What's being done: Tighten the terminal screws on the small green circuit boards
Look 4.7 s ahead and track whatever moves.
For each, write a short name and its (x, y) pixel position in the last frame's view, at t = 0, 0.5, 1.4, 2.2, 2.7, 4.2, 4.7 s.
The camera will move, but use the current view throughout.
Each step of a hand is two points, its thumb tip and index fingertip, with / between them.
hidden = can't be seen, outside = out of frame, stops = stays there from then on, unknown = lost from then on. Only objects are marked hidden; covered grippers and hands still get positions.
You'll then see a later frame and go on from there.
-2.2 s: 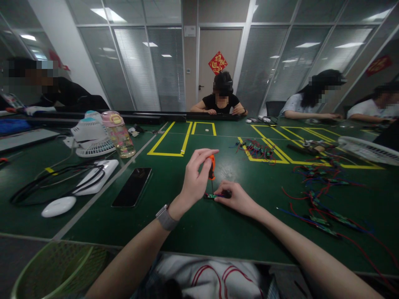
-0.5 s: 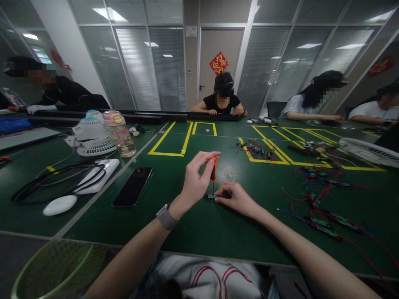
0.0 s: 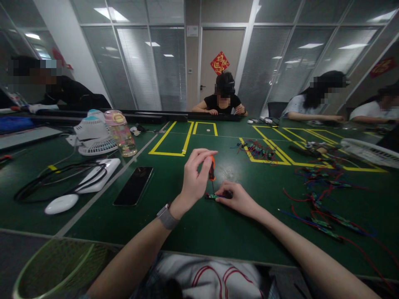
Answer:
left hand: (211, 158)/(218, 154) (217, 161)/(222, 157) (220, 164)/(226, 155) (219, 163)/(225, 155) (214, 160)/(223, 152) (212, 160)/(223, 154) (216, 161)/(223, 154)

